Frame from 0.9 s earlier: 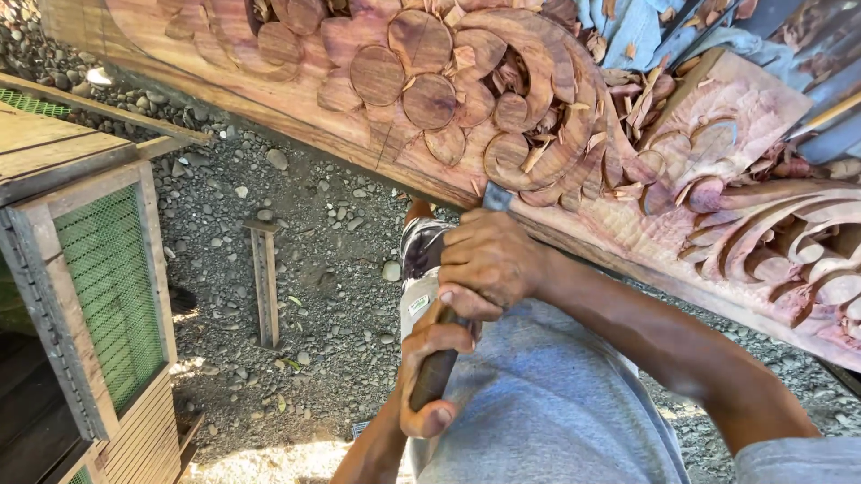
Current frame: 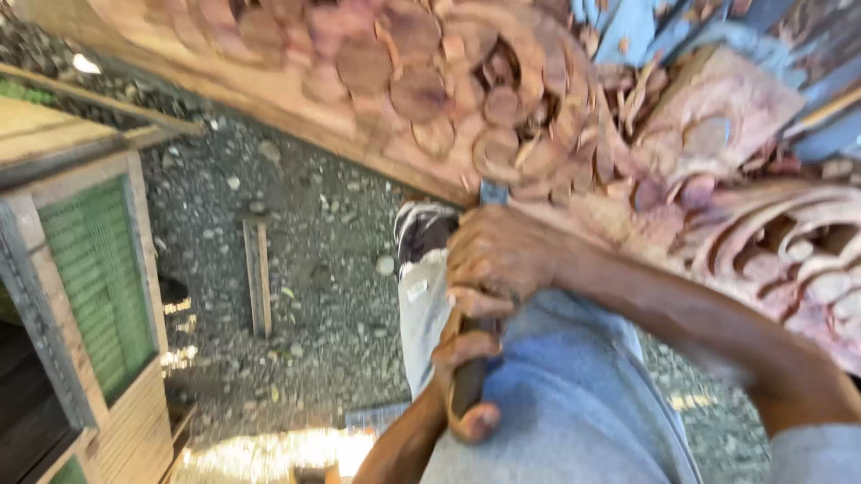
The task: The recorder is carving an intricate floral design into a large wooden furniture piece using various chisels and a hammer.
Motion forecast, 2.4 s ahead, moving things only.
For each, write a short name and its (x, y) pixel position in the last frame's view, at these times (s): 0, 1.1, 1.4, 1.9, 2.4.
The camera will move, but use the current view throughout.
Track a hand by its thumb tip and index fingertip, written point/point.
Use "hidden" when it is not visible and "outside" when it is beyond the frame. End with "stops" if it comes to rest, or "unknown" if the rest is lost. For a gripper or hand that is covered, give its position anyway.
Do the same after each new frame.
flat chisel with dark handle: (479, 304) (475, 310) (477, 300) (487, 305) (489, 359)
left hand: (499, 409)/(498, 341) (490, 427)/(498, 355) (496, 408)/(499, 344) (518, 415)/(512, 349) (511, 460)/(509, 396)
right hand: (460, 299)/(480, 285) (456, 301)/(478, 291) (460, 292)/(469, 281) (469, 305)/(487, 291) (469, 362)/(490, 340)

